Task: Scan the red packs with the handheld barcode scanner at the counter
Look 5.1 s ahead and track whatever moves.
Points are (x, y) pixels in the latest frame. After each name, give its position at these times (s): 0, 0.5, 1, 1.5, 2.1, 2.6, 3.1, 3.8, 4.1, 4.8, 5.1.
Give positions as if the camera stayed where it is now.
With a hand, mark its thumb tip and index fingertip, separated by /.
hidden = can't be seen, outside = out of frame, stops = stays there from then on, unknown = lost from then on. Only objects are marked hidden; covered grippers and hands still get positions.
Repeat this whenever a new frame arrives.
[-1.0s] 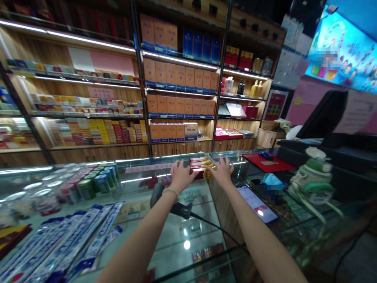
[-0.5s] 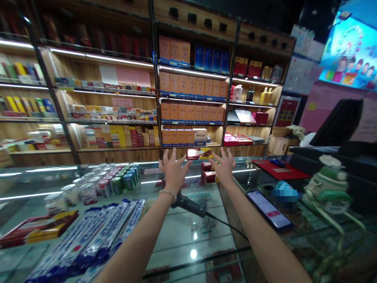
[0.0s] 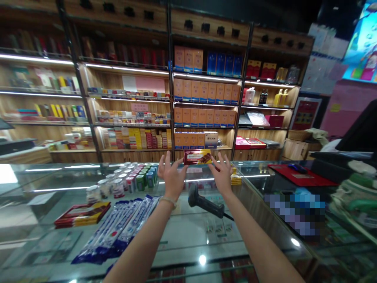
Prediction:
red and yellow snack pack: (197, 157) (194, 165) (197, 169) (195, 173) (188, 177) (196, 185) (197, 184) (198, 175) (197, 176) (190, 174) (189, 175)
left hand: (185, 165)/(183, 160) (181, 173)/(180, 167) (184, 177)/(183, 171) (192, 182)/(189, 166) (187, 179)/(184, 166) (196, 185)/(196, 171) (200, 189)/(198, 173) (193, 184)/(184, 163) (190, 184)/(189, 168) (180, 182)/(183, 168) (179, 183)/(182, 169)
right hand: (210, 163)/(209, 158) (206, 169)/(206, 165) (208, 170)/(207, 171) (204, 172)/(203, 174) (193, 181)/(189, 179) (201, 175)/(201, 170) (203, 178)/(202, 177) (208, 173)/(208, 177) (206, 174)/(207, 178) (201, 180)/(205, 171) (194, 206)/(204, 184)

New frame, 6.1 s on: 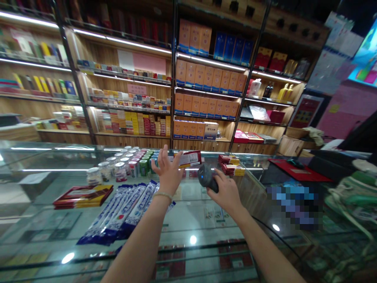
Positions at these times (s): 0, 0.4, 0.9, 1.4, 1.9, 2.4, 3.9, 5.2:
red and yellow snack pack: (189, 159) (188, 159) (188, 159) (189, 159) (189, 159) (189, 159) (198, 167) (201, 167)
black handheld barcode scanner: (210, 181) (211, 181) (211, 182) (209, 183) (208, 187) (210, 195) stops
left hand: (181, 169)/(181, 154) (181, 169)/(181, 154) (181, 170)/(181, 154) (182, 170)/(181, 154) (182, 170)/(181, 154) (182, 168)/(181, 154) (191, 172)/(192, 158) (195, 165)/(194, 166)
right hand: (209, 188)/(210, 181) (210, 189)/(211, 184) (210, 190)/(211, 182) (208, 190)/(210, 183) (204, 194)/(210, 185) (204, 183)/(210, 175) (198, 176)/(199, 159) (199, 173)/(205, 158)

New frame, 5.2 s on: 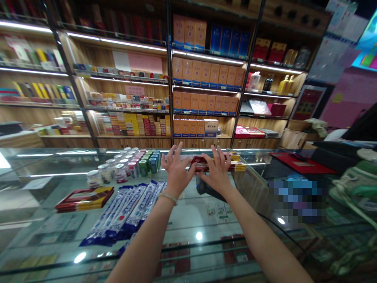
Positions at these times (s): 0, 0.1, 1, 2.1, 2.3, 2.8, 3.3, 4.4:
red and yellow snack pack: (200, 164) (199, 163) (202, 161) (149, 168) (125, 178) (91, 195) (93, 201) (96, 190)
left hand: (194, 163)/(192, 164) (192, 161)/(191, 162) (191, 171)/(190, 154) (128, 183)/(128, 161) (100, 194)/(103, 171) (61, 210)/(70, 189) (67, 218)/(78, 195) (83, 200)/(88, 176)
right hand: (199, 171)/(203, 156) (202, 169)/(207, 155) (208, 169)/(211, 155) (152, 178)/(158, 160) (124, 189)/(135, 170) (82, 207)/(103, 185) (91, 211)/(105, 195) (107, 196)/(113, 173)

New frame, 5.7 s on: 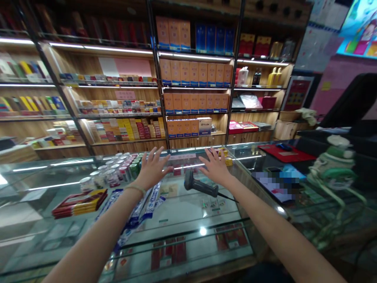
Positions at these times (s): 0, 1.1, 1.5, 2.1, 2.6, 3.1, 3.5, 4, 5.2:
red and yellow snack pack: (226, 160) (226, 160) (220, 157) (221, 158) (220, 158) (220, 147) (206, 137) (183, 146) (182, 158)
left hand: (170, 167)/(170, 157) (215, 154)/(209, 147) (217, 159)/(210, 152) (220, 165)/(212, 159) (220, 165)/(213, 162) (218, 154)/(210, 150) (199, 147)/(195, 142) (173, 155)/(170, 151) (171, 167)/(167, 160)
right hand: (199, 168)/(199, 158) (227, 153)/(228, 146) (226, 158)/(229, 151) (226, 161)/(229, 157) (227, 160)/(229, 159) (227, 148)/(228, 146) (216, 141)/(218, 137) (194, 150)/(197, 146) (193, 160)/(192, 163)

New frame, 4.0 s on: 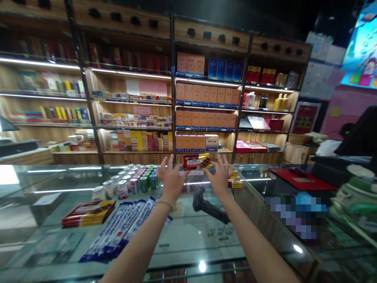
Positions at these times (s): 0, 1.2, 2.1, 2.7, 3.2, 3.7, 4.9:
red and yellow snack pack: (197, 162) (194, 174) (190, 181) (185, 185) (192, 188) (195, 179) (189, 178)
left hand: (186, 170)/(183, 166) (183, 182)/(179, 174) (185, 185)/(182, 173) (189, 185)/(185, 173) (196, 192)/(194, 176) (193, 187)/(175, 164) (181, 187)/(183, 171)
right hand: (207, 167)/(209, 164) (205, 177)/(203, 180) (193, 183)/(192, 185) (206, 184)/(200, 171) (200, 191)/(196, 175) (204, 184)/(206, 170) (203, 193)/(207, 174)

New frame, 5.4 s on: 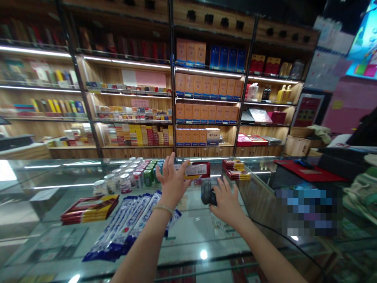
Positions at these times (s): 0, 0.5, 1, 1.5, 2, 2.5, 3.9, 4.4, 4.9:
black handheld barcode scanner: (211, 197) (217, 187) (216, 191) (216, 191) (213, 193) (212, 198) (215, 201) stops
left hand: (189, 180)/(188, 163) (185, 177)/(184, 161) (186, 178)/(183, 161) (186, 178)/(183, 162) (186, 178)/(183, 162) (186, 178)/(184, 162) (191, 180)/(185, 162) (198, 180)/(191, 164) (195, 175)/(188, 163)
right hand: (213, 203)/(212, 190) (217, 196)/(217, 186) (214, 198)/(215, 188) (214, 196)/(214, 183) (212, 198)/(215, 190) (207, 206)/(212, 195) (208, 169)/(207, 173) (205, 172)/(206, 176) (210, 169)/(200, 172)

